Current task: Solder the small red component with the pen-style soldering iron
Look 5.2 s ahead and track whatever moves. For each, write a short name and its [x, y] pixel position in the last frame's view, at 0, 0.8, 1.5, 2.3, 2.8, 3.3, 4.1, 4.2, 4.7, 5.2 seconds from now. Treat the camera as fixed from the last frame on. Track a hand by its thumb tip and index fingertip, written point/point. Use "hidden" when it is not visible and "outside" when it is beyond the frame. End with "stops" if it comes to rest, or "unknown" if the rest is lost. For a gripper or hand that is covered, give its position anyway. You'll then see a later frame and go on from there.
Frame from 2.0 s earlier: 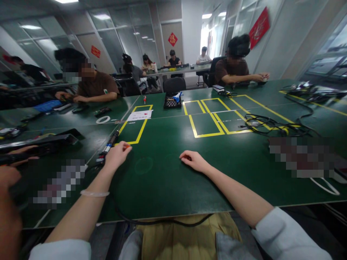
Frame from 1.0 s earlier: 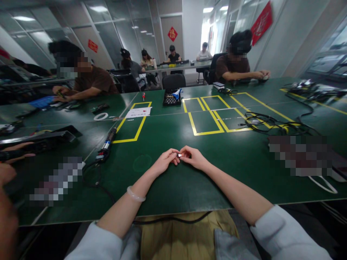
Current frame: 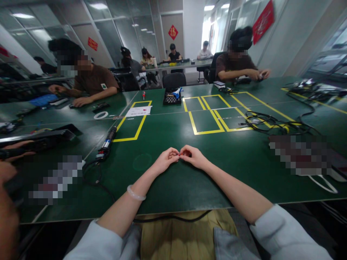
black pen-style soldering iron with blue label: [108, 142] [108, 142] [108, 142] [123, 142] [171, 142] [177, 143] [175, 141] [169, 141] [127, 140] [117, 139]
left hand: [181, 157]/[179, 155] [181, 159]/[177, 155] [144, 150]/[141, 142] [128, 156]/[122, 149] [173, 159]/[170, 145] [178, 161]/[176, 145] [173, 155]/[170, 142] [167, 155]/[164, 142] [128, 152]/[123, 143] [118, 149]/[111, 147]

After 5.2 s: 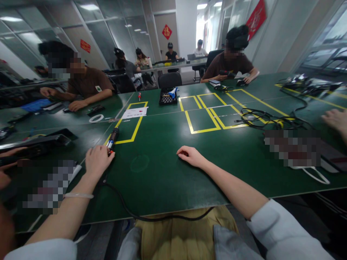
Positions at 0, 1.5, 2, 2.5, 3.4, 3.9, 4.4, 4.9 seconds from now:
black pen-style soldering iron with blue label: [112, 142] [111, 144] [111, 144] [111, 144] [111, 144] [113, 144] [151, 143] [174, 143]
left hand: [114, 152]/[107, 150] [176, 157]/[176, 157] [176, 158]/[176, 155] [176, 159]/[175, 156] [142, 149]/[140, 142] [119, 157]/[112, 150] [156, 158]/[151, 148] [176, 161]/[173, 148]

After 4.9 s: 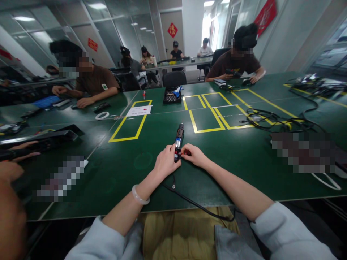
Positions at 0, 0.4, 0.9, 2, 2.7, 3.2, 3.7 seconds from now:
black pen-style soldering iron with blue label: [178, 142] [178, 142] [175, 140] [113, 137] [112, 140] stops
left hand: [179, 159]/[177, 146] [181, 159]/[177, 145] [174, 154]/[170, 141] [114, 147]/[106, 144] [178, 150]/[181, 145] [179, 153]/[182, 146] [181, 155]/[181, 155]
right hand: [183, 155]/[182, 155] [183, 153]/[181, 153] [184, 152]/[181, 151] [184, 154]/[181, 154] [183, 154]/[179, 148] [180, 158]/[180, 156] [181, 156]/[180, 154]

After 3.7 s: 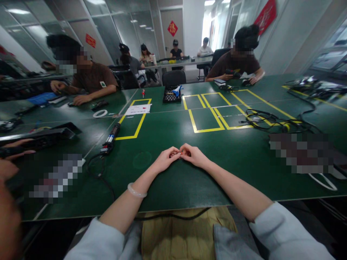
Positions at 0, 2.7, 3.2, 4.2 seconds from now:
black pen-style soldering iron with blue label: [111, 139] hidden [176, 141] [177, 141]

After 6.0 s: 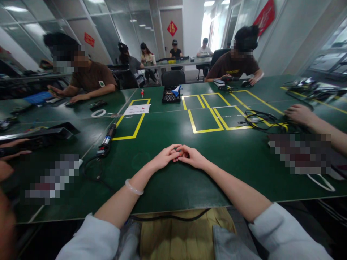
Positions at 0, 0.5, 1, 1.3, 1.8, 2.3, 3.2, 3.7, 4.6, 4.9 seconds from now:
black pen-style soldering iron with blue label: [108, 138] [108, 138] [108, 138] [108, 138] [108, 138] [108, 138] [108, 138] [108, 138] [156, 141] [171, 142]
left hand: [180, 153]/[182, 146] [179, 154]/[180, 156] [180, 158]/[178, 155] [179, 158]/[178, 155] [179, 158]/[177, 155] [178, 158]/[178, 155] [168, 153]/[169, 151] [113, 152]/[107, 143] [162, 157]/[157, 144] [177, 160]/[173, 144]

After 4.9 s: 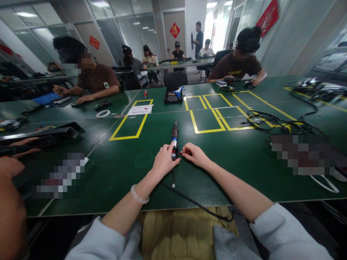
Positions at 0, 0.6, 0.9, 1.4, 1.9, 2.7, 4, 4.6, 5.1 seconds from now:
black pen-style soldering iron with blue label: [174, 141] [178, 142] [180, 142] [178, 140] [136, 138] [113, 136] stops
left hand: [179, 159]/[175, 143] [180, 161]/[178, 144] [183, 160]/[179, 144] [174, 156]/[171, 142] [134, 150]/[129, 140] [127, 142]/[124, 142] [181, 156]/[181, 155] [180, 156]/[180, 155] [160, 147]/[160, 140]

